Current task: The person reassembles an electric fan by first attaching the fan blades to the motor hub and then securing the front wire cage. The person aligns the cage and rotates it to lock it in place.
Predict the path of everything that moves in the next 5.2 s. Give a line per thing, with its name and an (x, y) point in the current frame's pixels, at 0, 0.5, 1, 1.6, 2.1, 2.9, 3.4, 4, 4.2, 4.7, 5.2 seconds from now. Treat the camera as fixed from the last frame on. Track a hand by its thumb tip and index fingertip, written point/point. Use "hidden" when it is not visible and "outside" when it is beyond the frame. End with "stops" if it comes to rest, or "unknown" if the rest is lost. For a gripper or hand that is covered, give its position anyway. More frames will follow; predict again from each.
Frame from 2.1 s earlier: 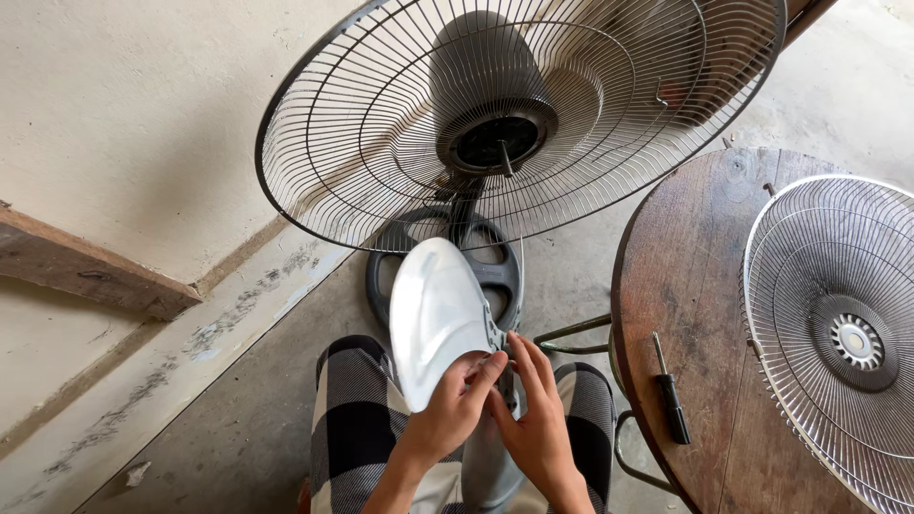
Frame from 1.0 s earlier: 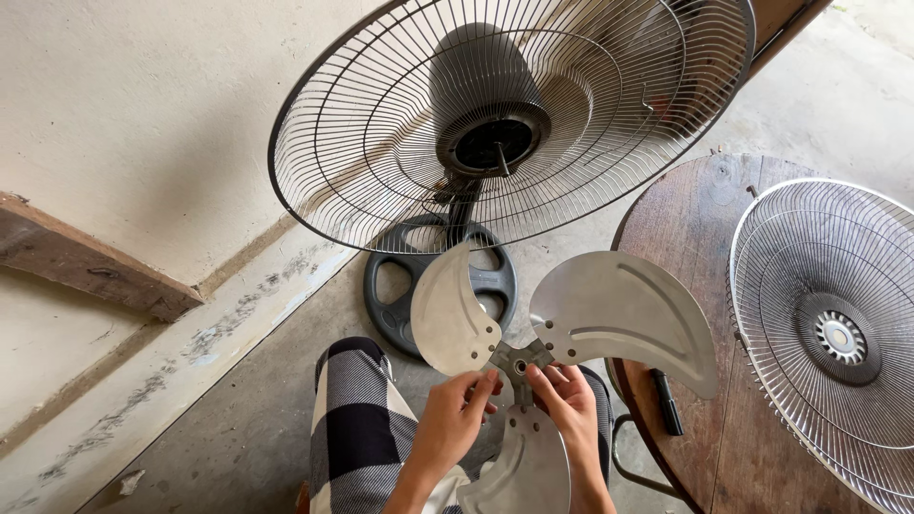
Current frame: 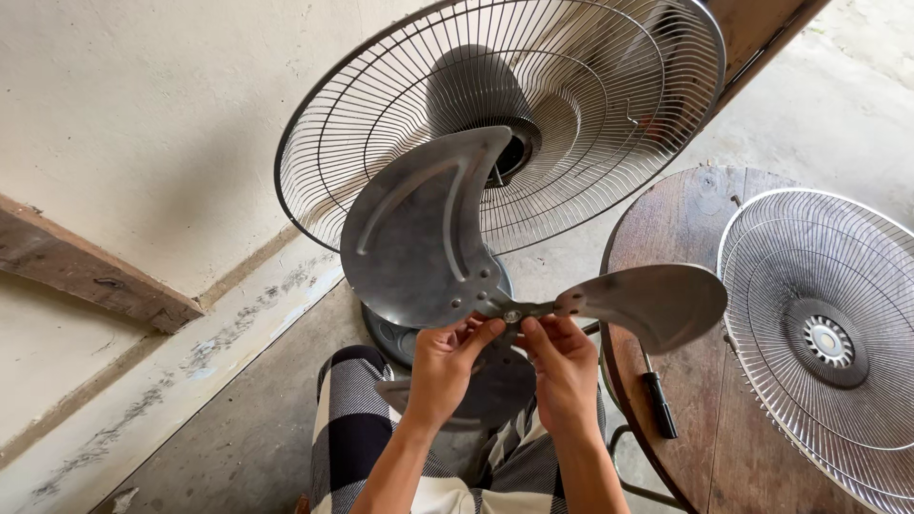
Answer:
three-bladed metal fan propeller: (511, 314) (514, 240) (513, 208) (515, 195) (517, 194) (514, 190) (511, 191) (509, 192) stops
left hand: (501, 325)/(505, 322) (502, 254)/(499, 251) (497, 222)/(500, 216) (503, 217)/(505, 201) (509, 207)/(504, 179) (503, 209)/(500, 196) (498, 211)/(493, 195) (484, 220)/(478, 215) (482, 219)/(478, 213) (481, 213)/(474, 207) (479, 212)/(471, 206)
right hand: (533, 322)/(529, 317) (534, 250)/(532, 246) (529, 214)/(530, 206) (528, 209)/(531, 198) (527, 208)/(531, 197) (526, 202)/(525, 193) (526, 203)/(525, 194) (525, 200)/(524, 193) (523, 195)/(523, 188) stops

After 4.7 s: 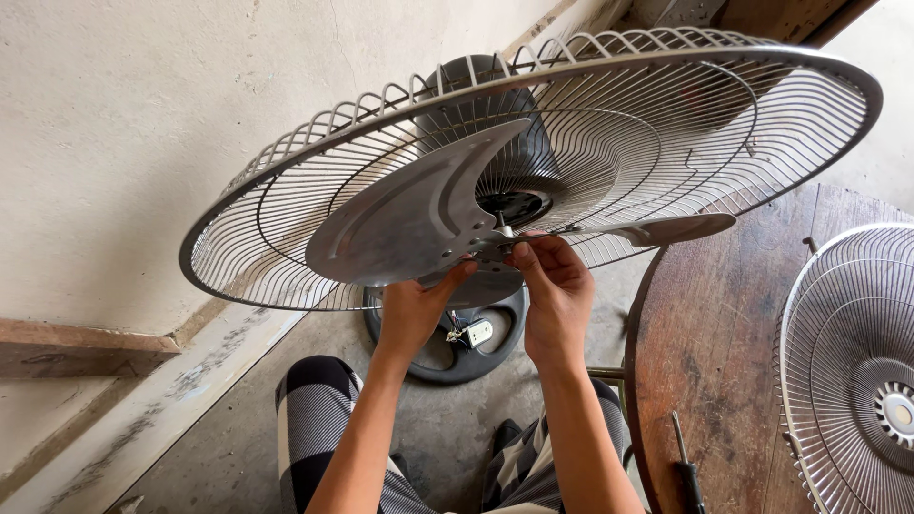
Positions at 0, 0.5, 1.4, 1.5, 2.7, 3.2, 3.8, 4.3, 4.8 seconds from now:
left hand: (473, 270)/(466, 256) (470, 270)/(461, 258) (447, 267)/(445, 261) (448, 268)/(446, 261) (449, 280)/(431, 261) (438, 312)/(422, 279) (448, 340)/(434, 301) (535, 377)/(534, 363) (705, 463)/(716, 456)
right hand: (524, 248)/(522, 241) (525, 249)/(526, 236) (523, 244)/(520, 234) (522, 243)/(522, 233) (523, 259)/(522, 243) (516, 305)/(527, 267) (520, 326)/(537, 284) (611, 393)/(635, 352) (769, 505)/(805, 471)

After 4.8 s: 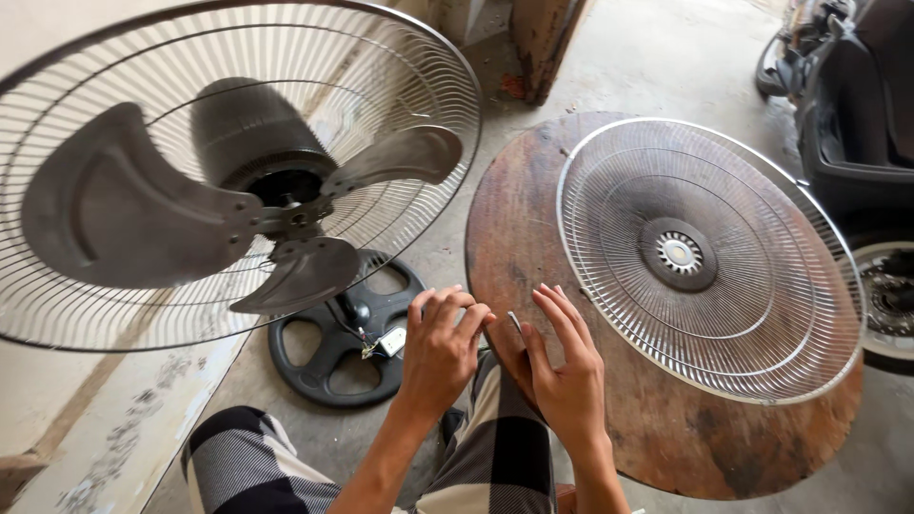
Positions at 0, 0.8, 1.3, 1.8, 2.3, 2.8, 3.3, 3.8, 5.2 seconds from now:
silver front wire fan cage: (681, 254) (681, 254) (681, 254) (686, 263) (685, 268) (665, 256) (637, 282) (735, 366) (292, 379)
left hand: (486, 322)/(488, 312) (652, 333)/(647, 295) (591, 305)/(622, 286) (590, 295)/(608, 288) (627, 308)/(642, 298) (645, 374)/(692, 342) outside/(805, 486) unknown
right hand: (527, 328)/(538, 292) (682, 370)/(715, 335) (688, 383)/(707, 350) (694, 388)/(694, 373) (744, 403)/(750, 391) (845, 451)/(861, 441) outside outside (441, 232)/(446, 160)

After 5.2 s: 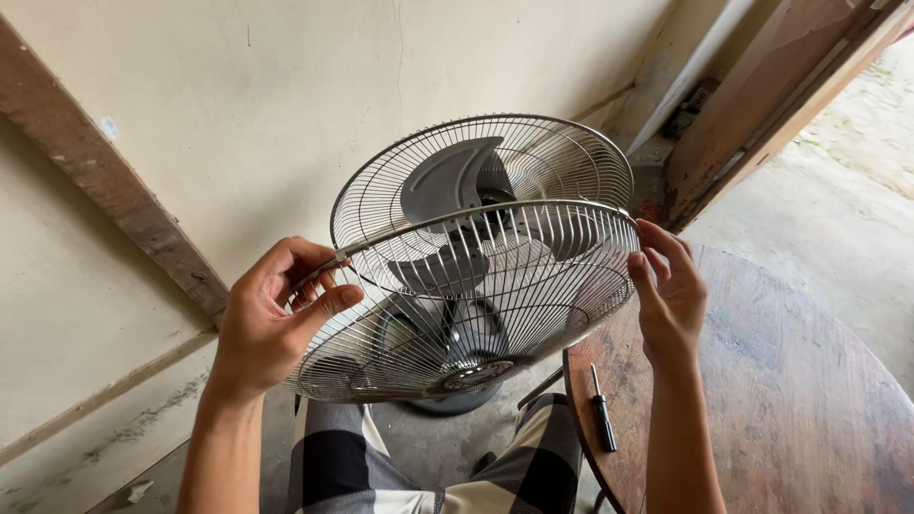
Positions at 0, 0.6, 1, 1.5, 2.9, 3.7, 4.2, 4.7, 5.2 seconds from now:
silver front wire fan cage: (468, 317) (455, 302) (464, 293) (457, 279) (480, 223) stops
left hand: (359, 296)/(341, 274) (323, 248)/(317, 251) (391, 248)/(381, 240) (410, 222)/(398, 247) (419, 128)/(416, 125) (416, 125)/(404, 129) (420, 137)/(409, 132) (399, 148)/(400, 139) (406, 152)/(389, 151)
right hand: (628, 256)/(639, 226) (601, 242)/(603, 236) (584, 214)/(587, 207) (559, 213)/(562, 201) (542, 161)/(571, 126) (546, 125)/(563, 125) (552, 127)/(567, 132) (551, 130)/(568, 131) (553, 137)/(568, 141)

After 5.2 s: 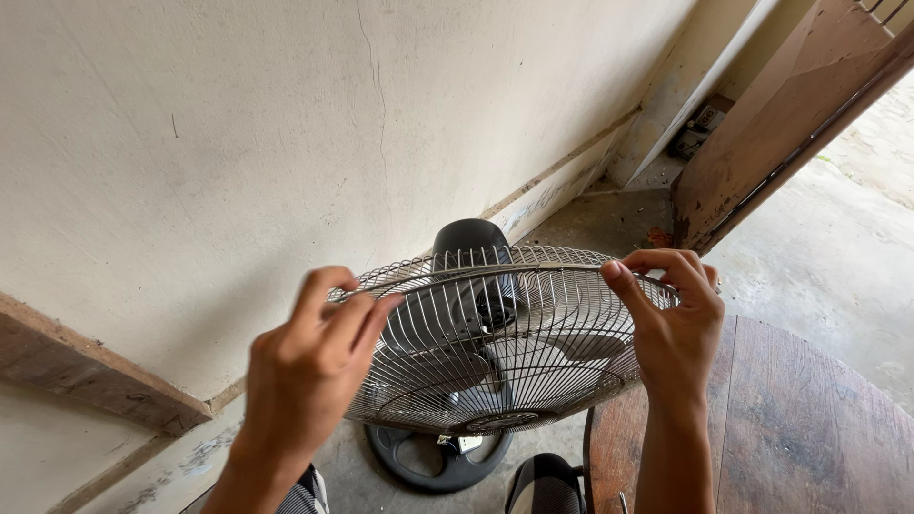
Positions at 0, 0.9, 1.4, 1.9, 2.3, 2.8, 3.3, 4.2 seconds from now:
silver front wire fan cage: (500, 363) (494, 352) (487, 350) (474, 347) (475, 348) (478, 354) (498, 360) (509, 346)
left hand: (395, 304)/(371, 301) (442, 371)/(393, 318) (426, 369)/(388, 322) (399, 352)/(363, 297) (397, 349)/(363, 294) (413, 360)/(375, 308) (424, 357)/(381, 312) (663, 353)/(687, 323)
right hand: (603, 270)/(621, 270) (613, 269)/(630, 268) (611, 271)/(629, 268) (609, 302)/(628, 276) (610, 315)/(629, 285) (624, 323)/(645, 287) (625, 345)/(670, 298) (736, 363)/(739, 341)

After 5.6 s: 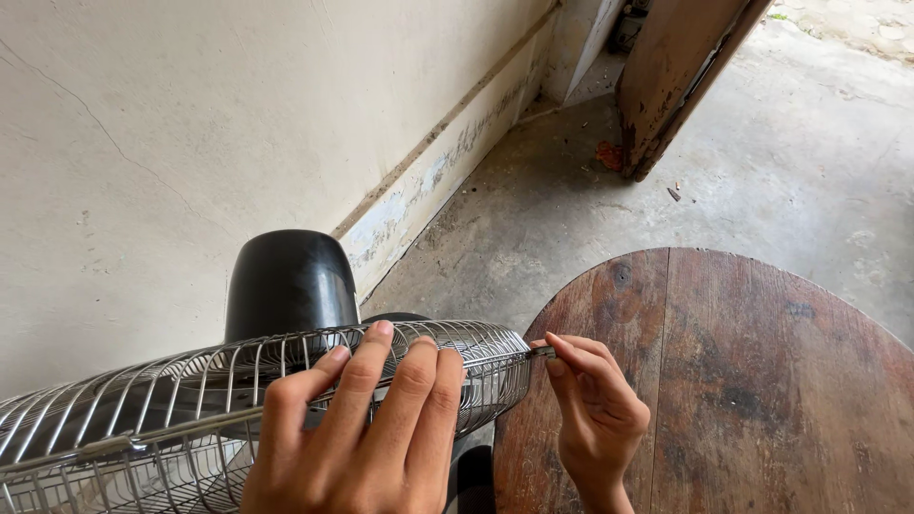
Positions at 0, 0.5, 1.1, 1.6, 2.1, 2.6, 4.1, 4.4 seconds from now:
silver front wire fan cage: (221, 464) (226, 467) (241, 471) (242, 471) (242, 477) (239, 467) stops
left hand: (436, 388)/(438, 362) (433, 375)/(438, 361) (462, 376)/(458, 354) (461, 380)/(456, 358) (467, 389)/(461, 357) (473, 386)/(460, 357) (475, 429)/(464, 380) (481, 422)/(462, 383)

